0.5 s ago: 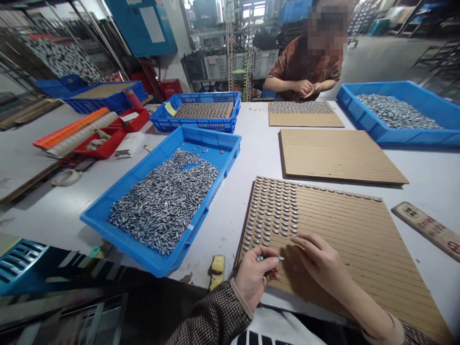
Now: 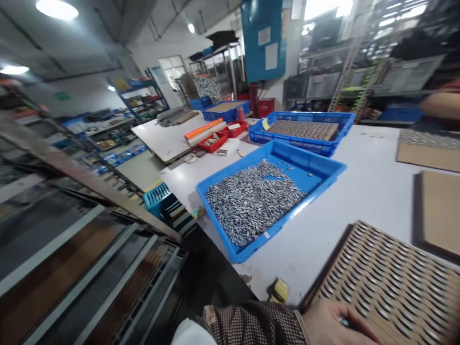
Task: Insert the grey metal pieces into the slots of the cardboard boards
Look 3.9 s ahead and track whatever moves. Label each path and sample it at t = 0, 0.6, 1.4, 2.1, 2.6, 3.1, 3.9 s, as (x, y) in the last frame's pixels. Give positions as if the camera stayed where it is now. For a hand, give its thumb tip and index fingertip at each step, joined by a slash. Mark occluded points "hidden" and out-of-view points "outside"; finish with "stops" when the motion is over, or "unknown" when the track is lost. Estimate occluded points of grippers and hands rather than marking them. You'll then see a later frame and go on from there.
handful of grey metal pieces: (344, 322) (305, 279) (324, 291) (346, 313) (341, 317) (340, 315) (346, 317)
small grey oval metal piece: hidden hidden hidden (372, 317) (414, 340) (395, 318) (400, 317)
left hand: outside/(375, 341) (312, 266)/(313, 263) (339, 287)/(335, 284) (374, 316)/(361, 317) (354, 313)/(362, 308) (347, 296)/(354, 305) (347, 289)/(364, 303)

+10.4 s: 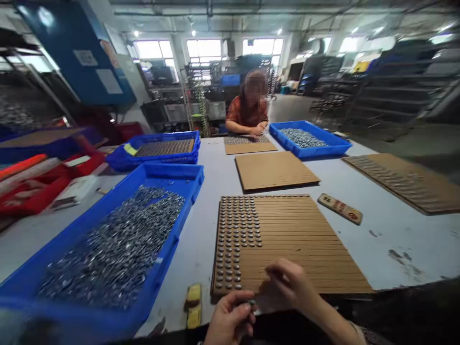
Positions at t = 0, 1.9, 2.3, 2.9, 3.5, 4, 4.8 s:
handful of grey metal pieces: (252, 306) hidden (230, 305) (221, 310) (236, 308) (238, 302) (250, 298)
right hand: (269, 274)/(266, 277) (308, 181)/(306, 172) (252, 302)/(248, 303) (271, 272)/(266, 272) (259, 254)/(255, 255) (260, 256)/(255, 255) (266, 276)/(260, 279)

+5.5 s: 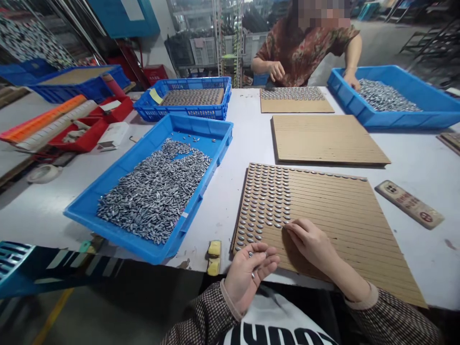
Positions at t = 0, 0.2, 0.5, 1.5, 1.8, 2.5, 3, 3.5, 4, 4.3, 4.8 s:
handful of grey metal pieces: (252, 265) (256, 264) (255, 261) (227, 256) (237, 267) (253, 269) (253, 274) (259, 279) (258, 278) (255, 275) (261, 277)
left hand: (266, 254)/(263, 249) (261, 249)/(263, 245) (257, 243)/(262, 242) (228, 244)/(234, 236) (240, 254)/(242, 247) (255, 247)/(262, 243) (265, 260)/(266, 250) (266, 261)/(269, 258) (265, 261)/(268, 258) (259, 255)/(266, 255) (267, 256)/(274, 256)
right hand: (291, 230)/(286, 229) (292, 229)/(287, 231) (293, 230)/(286, 231) (281, 240)/(274, 238) (274, 232)/(267, 231) (269, 260)/(255, 251) (295, 249)/(289, 245) (287, 238)/(277, 233) (286, 239)/(276, 233) (287, 245)/(278, 238) (294, 259)/(278, 250)

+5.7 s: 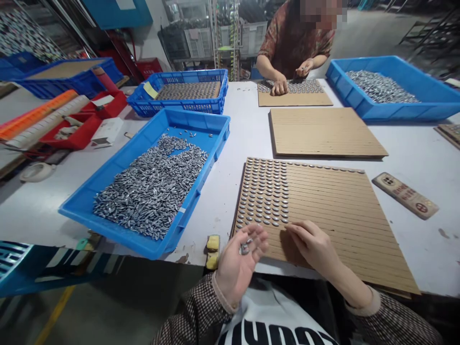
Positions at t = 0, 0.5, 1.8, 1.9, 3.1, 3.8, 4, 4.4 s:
handful of grey metal pieces: (246, 247) (260, 259) (254, 270) (253, 270) (256, 272) (246, 264) (248, 265) (254, 262)
small grey oval metal piece: hidden hidden hidden hidden (287, 247) (274, 228) stops
left hand: (251, 234)/(256, 228) (252, 235)/(269, 237) (252, 249)/(265, 247) (252, 249)/(265, 248) (262, 263)/(267, 246) (250, 254)/(252, 248) (253, 254)/(256, 250) (253, 246)/(263, 246)
right hand: (294, 232)/(286, 229) (292, 230)/(283, 227) (274, 235)/(266, 231) (273, 234)/(264, 230) (294, 249)/(291, 244) (281, 233)/(275, 232) stops

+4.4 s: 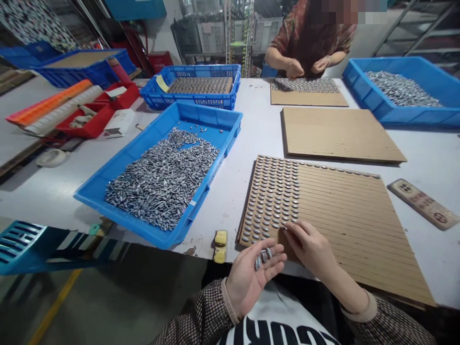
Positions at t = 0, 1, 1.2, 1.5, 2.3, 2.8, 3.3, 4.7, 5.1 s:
handful of grey metal pieces: (263, 258) (271, 270) (270, 270) (267, 270) (261, 270) (261, 271) (265, 263) (270, 272) (270, 265)
small grey oval metal piece: (285, 226) (293, 228) (294, 229) (293, 228) hidden hidden hidden hidden hidden
left hand: (263, 242)/(273, 243) (280, 248)/(282, 257) (287, 254)/(290, 259) (282, 253)/(282, 248) (267, 260)/(270, 252) (267, 253)/(271, 253) (258, 236)/(277, 240) (280, 257)/(281, 256) (266, 239)/(279, 247)
right hand: (291, 233)/(285, 228) (300, 239)/(289, 232) (301, 240)/(289, 233) (300, 238)/(290, 233) (287, 241)/(276, 236) (281, 238)/(272, 233) (278, 258)/(265, 250) (291, 239)/(283, 234) (292, 238)/(284, 235)

